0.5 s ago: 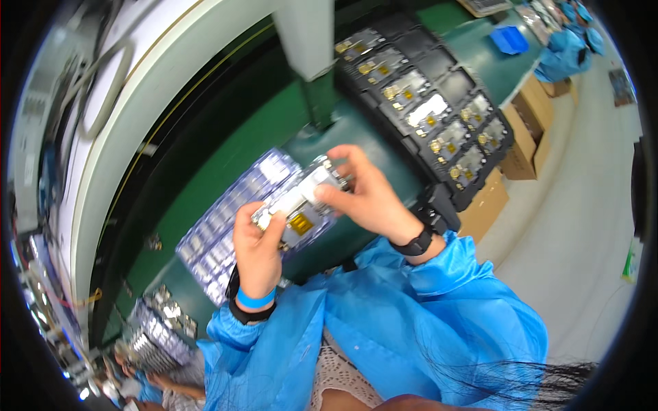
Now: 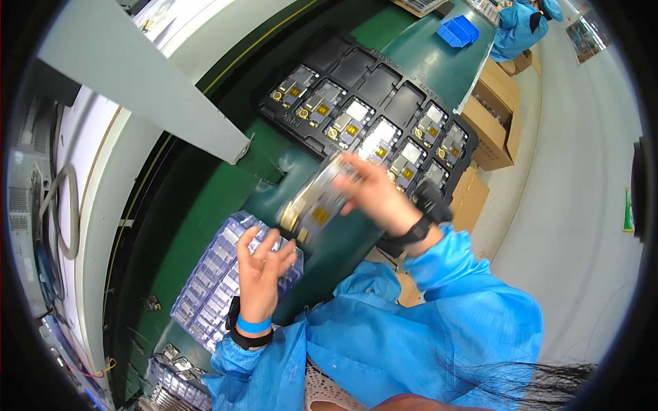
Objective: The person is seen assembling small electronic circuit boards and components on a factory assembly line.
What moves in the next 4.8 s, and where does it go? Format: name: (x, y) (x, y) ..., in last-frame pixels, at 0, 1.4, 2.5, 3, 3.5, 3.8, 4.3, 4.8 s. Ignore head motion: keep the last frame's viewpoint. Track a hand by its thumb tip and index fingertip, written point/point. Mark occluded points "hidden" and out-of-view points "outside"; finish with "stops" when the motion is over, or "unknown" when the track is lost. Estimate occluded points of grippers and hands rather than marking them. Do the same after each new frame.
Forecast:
circuit board with metal shield: (318, 201) (415, 100) (413, 100) (181, 348) hidden hidden hidden hidden
circuit board with round yellow component: (152, 303) (152, 303) (152, 303) (152, 303) (152, 303) (143, 294) (127, 330) (146, 405)
left hand: (272, 254)/(266, 238) (165, 333)/(166, 328) (166, 322)/(170, 319) (160, 325)/(159, 320) (170, 286)/(172, 289) (177, 263)/(174, 280) (153, 307)/(153, 304) (181, 379)/(172, 368)
right hand: (339, 183)/(338, 166) (425, 88)/(423, 83) (397, 107)/(413, 94) unknown

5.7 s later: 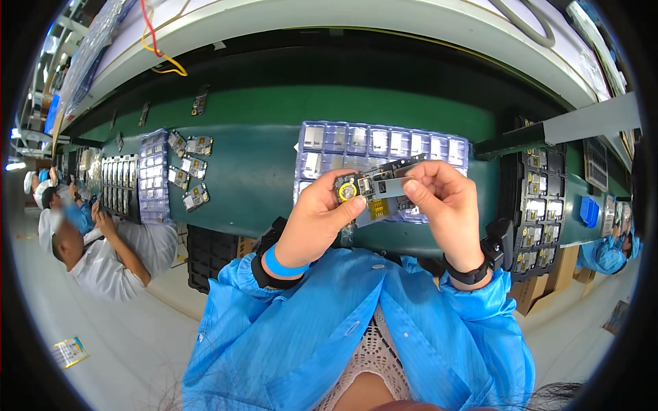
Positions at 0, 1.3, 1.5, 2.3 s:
circuit board with round yellow component: (378, 191) (433, 204) (433, 204) (443, 194)
small metal shield cover: (390, 188) (414, 195) stops
left hand: (364, 203)/(365, 179) (399, 214)/(403, 190) (400, 215)/(404, 190) (402, 203)/(399, 187)
right hand: (409, 187)/(410, 181) (431, 192)/(430, 187) stops

